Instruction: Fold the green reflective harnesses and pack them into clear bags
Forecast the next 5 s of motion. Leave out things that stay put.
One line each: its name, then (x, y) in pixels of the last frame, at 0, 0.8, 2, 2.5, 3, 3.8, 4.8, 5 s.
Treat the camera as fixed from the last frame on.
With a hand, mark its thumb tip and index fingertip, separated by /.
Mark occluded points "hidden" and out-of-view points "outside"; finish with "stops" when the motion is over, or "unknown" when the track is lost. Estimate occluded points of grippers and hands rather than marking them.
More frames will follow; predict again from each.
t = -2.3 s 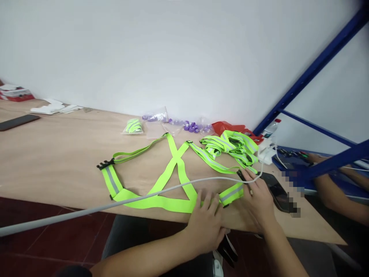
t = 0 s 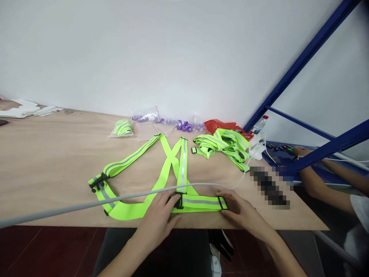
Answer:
green reflective harness with black buckle: (165, 180) (166, 178) (168, 175) (169, 178) (166, 184) (171, 182) (172, 178) (172, 178)
left hand: (177, 210)/(182, 196) (176, 211)/(179, 199) (71, 168)/(72, 176) (81, 168)/(80, 171) (148, 197)/(152, 201) (159, 209)/(161, 194) (160, 202)/(165, 188) (160, 202)/(163, 188)
right hand: (223, 209)/(217, 195) (210, 203)/(206, 193) (114, 215)/(101, 208) (115, 218)/(105, 208) unknown

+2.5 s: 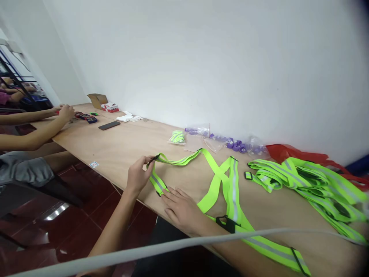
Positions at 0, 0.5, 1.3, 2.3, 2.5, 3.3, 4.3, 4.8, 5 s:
left hand: (154, 160)/(152, 163) (196, 204)/(199, 211) (202, 224)/(207, 209) (204, 217)/(211, 204) (204, 216)/(209, 204) (204, 218)/(208, 205) (210, 226)/(213, 208) (195, 218)/(202, 198) (174, 205)/(180, 187)

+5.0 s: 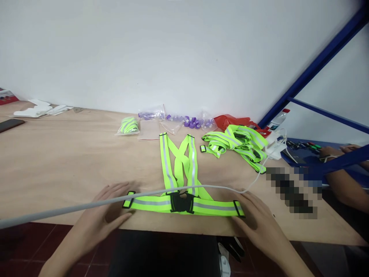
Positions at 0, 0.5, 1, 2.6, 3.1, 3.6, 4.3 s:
green reflective harness with black buckle: (180, 180) (179, 181) (179, 182) (179, 184) (177, 180) (169, 179) (165, 178)
left hand: (130, 211)/(134, 188) (130, 206)/(137, 192) (135, 207)/(139, 192) (125, 222)/(138, 197) (124, 212)/(139, 194) (119, 204)/(130, 187) (116, 201)/(129, 184)
right hand: (234, 213)/(232, 192) (237, 214)/(231, 197) (246, 206)/(236, 192) (242, 225)/(221, 201) (232, 212)/(224, 195) (236, 208)/(239, 210) (210, 222)/(203, 204)

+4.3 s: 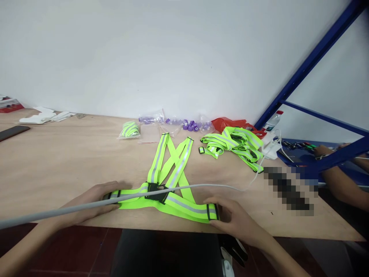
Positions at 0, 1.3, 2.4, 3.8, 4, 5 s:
green reflective harness with black buckle: (165, 178) (175, 177) (179, 179) (179, 183) (178, 181) (177, 181)
left hand: (118, 201)/(130, 185) (129, 201)/(136, 189) (150, 218)/(157, 193) (186, 133)/(185, 131) (190, 136)/(189, 133) (188, 132)/(188, 131)
right hand: (209, 219)/(202, 202) (226, 207)/(215, 194) (179, 209)/(173, 195) (188, 139)/(189, 136) (190, 138)/(189, 134) (189, 138)/(187, 133)

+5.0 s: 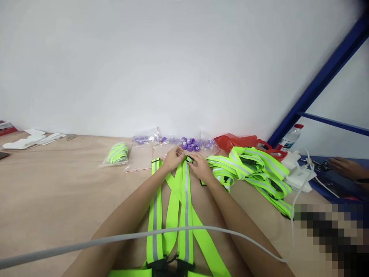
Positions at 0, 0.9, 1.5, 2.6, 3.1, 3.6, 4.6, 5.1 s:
green reflective harness with black buckle: (172, 226) (172, 230) (174, 230) (182, 229) (186, 227) (180, 226) (176, 233) (177, 236)
left hand: (186, 154)/(186, 153) outside outside unknown
right hand: (189, 162)/(186, 155) (187, 160)/(184, 156) (189, 159)/(187, 158) (184, 157)/(185, 153) (183, 160)/(183, 157) (157, 164)/(158, 160) (160, 162)/(158, 157) (181, 161)/(182, 157)

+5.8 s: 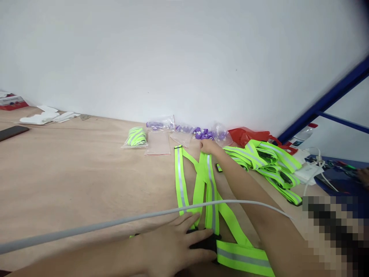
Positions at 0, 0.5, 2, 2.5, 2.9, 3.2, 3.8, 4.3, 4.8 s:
left hand: outside/(217, 256) (171, 156)/(176, 155) (186, 140)/(184, 139) (195, 164)/(185, 170) (196, 167)/(187, 173) (200, 192)/(191, 196) (207, 235)/(210, 217) (208, 270)/(212, 217) (207, 270)/(211, 216)

